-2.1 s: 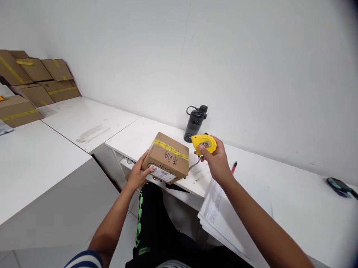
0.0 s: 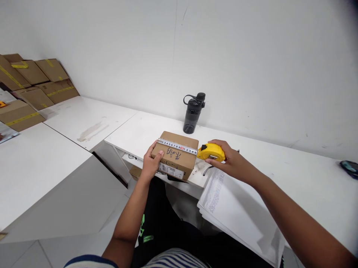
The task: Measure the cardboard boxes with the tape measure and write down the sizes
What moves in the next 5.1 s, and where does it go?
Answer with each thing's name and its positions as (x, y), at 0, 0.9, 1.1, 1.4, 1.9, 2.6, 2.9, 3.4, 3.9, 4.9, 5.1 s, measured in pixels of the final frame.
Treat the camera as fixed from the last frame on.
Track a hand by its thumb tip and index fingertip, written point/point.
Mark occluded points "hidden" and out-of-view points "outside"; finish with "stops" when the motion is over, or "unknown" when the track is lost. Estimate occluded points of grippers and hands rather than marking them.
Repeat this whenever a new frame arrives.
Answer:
small cardboard box with yellow tape: (176, 156) (176, 160) (172, 149) stops
yellow tape measure: (212, 153) (158, 137) (180, 167) (226, 196) (223, 173) (222, 173) (222, 173) (222, 173) (223, 172) (224, 175) (234, 186)
red and black pen: (234, 157) (234, 157) (234, 157) (234, 157) (249, 150) (250, 157) (251, 157) (251, 157) (252, 157) (234, 157) (228, 158)
left hand: (162, 150)/(157, 141) (160, 150)/(149, 138) (175, 184)/(154, 156) (235, 210)/(231, 188) (229, 172)/(224, 171) (226, 171)/(221, 171) (227, 171)/(221, 171) (226, 170)/(221, 171) (228, 171)/(221, 171) (232, 178)/(223, 173) (244, 202)/(234, 176)
right hand: (207, 159)/(207, 144) (156, 144)/(157, 132) (172, 181)/(176, 154) (251, 180)/(231, 169) (241, 146)/(238, 148) (235, 151)/(235, 159) (236, 151)/(235, 159) (237, 151)/(238, 160) (237, 152)/(237, 160) (242, 155)/(239, 148) (248, 173)/(227, 160)

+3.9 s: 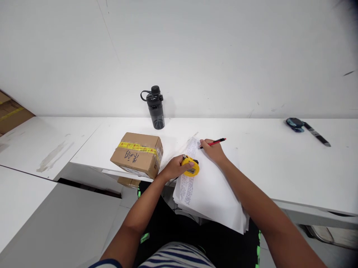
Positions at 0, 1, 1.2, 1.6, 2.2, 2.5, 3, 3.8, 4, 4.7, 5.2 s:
yellow tape measure: (191, 166) (192, 169) (190, 186) (160, 187) (179, 162) (165, 155) (140, 207) (145, 183) (162, 178) (111, 141) (105, 142)
red and black pen: (214, 142) (201, 145) (198, 146) stops
left hand: (194, 164)/(190, 164) (197, 171)/(192, 166) (197, 202)/(190, 174) (144, 198)/(149, 186) (114, 142)/(111, 148) (126, 147)/(124, 154) (132, 127)/(131, 135) (137, 140)/(144, 145) (146, 158)/(156, 154) (93, 160)/(108, 150) (89, 140)/(100, 151)
right hand: (201, 141)/(203, 148) (206, 143)/(203, 136) (204, 165)/(188, 155) (161, 196)/(162, 178) (178, 174)/(183, 158) (164, 166)/(170, 156) (138, 217)/(140, 189) (138, 194)/(145, 165) (148, 190)/(161, 162) (108, 152)/(115, 147) (101, 157)/(102, 140)

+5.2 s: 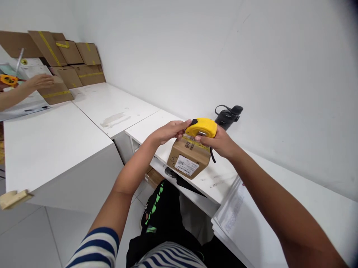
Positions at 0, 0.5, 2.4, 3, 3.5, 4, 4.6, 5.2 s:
yellow tape measure: (202, 128) (240, 154) hidden (284, 252) (250, 246) (255, 230) (258, 194) (256, 194)
red and black pen: (253, 176) (253, 176) (253, 176) (253, 176) (253, 176) (253, 176) (250, 177) (276, 177)
left hand: (193, 120)/(186, 132) (189, 132)/(180, 137) (176, 177)/(182, 172) (206, 188)/(224, 184) (239, 217)/(252, 208) (254, 241)/(249, 214) (266, 197)/(252, 192) (263, 198)/(249, 192)
right hand: (196, 139)/(195, 125) (231, 161)/(231, 155) unknown

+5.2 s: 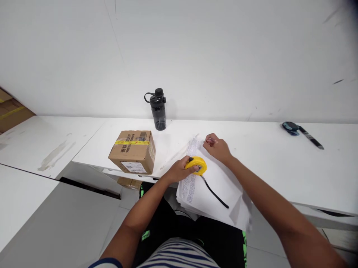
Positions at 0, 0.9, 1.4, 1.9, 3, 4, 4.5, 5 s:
yellow tape measure: (196, 165) (197, 165) (197, 165) (197, 165) (195, 182) (162, 146) (158, 153) (117, 173)
red and black pen: (210, 141) (214, 147) (215, 147) (216, 146) (190, 155) stops
left hand: (199, 167)/(194, 166) (199, 166)/(194, 165) (199, 167)/(195, 165) (199, 167)/(195, 165) (198, 194)/(190, 173) (119, 146)/(118, 149) (117, 144)/(113, 152) (138, 127)/(133, 131)
right hand: (204, 143)/(204, 144) (201, 144)/(203, 151) (202, 144)/(204, 150) (204, 144)/(206, 151) (201, 161)/(195, 147) (159, 154)/(161, 145) (156, 162)/(161, 153) (119, 183)/(117, 173)

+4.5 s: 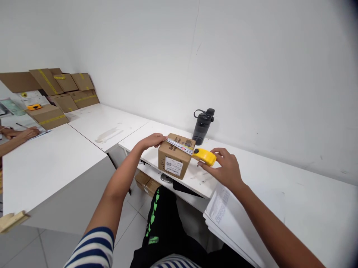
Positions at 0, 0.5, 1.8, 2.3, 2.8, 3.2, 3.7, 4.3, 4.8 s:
small cardboard box with yellow tape: (176, 156) (176, 156) (176, 156) (176, 156) (176, 156) (176, 156) (172, 151) (185, 166) (190, 169)
yellow tape measure: (205, 156) (169, 158) (175, 156) (170, 160) (173, 160) (210, 168) (214, 164) (201, 156) (194, 149)
left hand: (169, 137)/(162, 142) (192, 129)/(184, 132) (188, 137)/(182, 138) (189, 137)/(183, 139) (190, 129)/(183, 134) (208, 146)/(199, 151) (171, 149)/(171, 133) (168, 155)/(171, 148) (181, 160)/(178, 147)
right hand: (201, 163)/(206, 158) (168, 166)/(168, 158) (166, 161)/(176, 143) (163, 162)/(170, 149) (168, 164)/(175, 149) (195, 172)/(219, 160) (208, 166)/(220, 153) (195, 160)/(203, 145) (191, 154)/(190, 141)

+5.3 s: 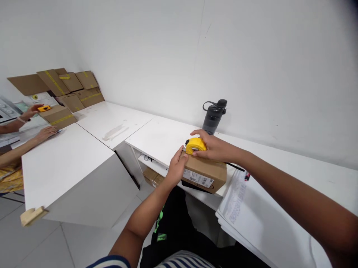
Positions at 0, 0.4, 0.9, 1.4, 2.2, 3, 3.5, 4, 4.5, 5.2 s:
small cardboard box with yellow tape: (204, 171) (202, 163) (204, 165) (204, 170) (197, 153) stops
yellow tape measure: (196, 146) (245, 161) (241, 159) (191, 144) (264, 204) (250, 190) stops
red and black pen: (247, 176) (247, 176) (247, 176) (247, 176) (247, 176) (255, 157) (280, 171) (281, 171) stops
left hand: (187, 154)/(185, 145) (187, 153)/(185, 145) (185, 153)/(186, 146) (185, 153)/(189, 146) (271, 211)/(256, 193) (255, 189)/(244, 183) (257, 190)/(246, 183) stops
right hand: (195, 153)/(191, 136) (243, 169)/(239, 150) (237, 166)/(233, 145) (189, 150)/(185, 132) (284, 173)/(271, 160) (266, 161)/(259, 159) (264, 159)/(264, 170) (261, 162)/(268, 172) stops

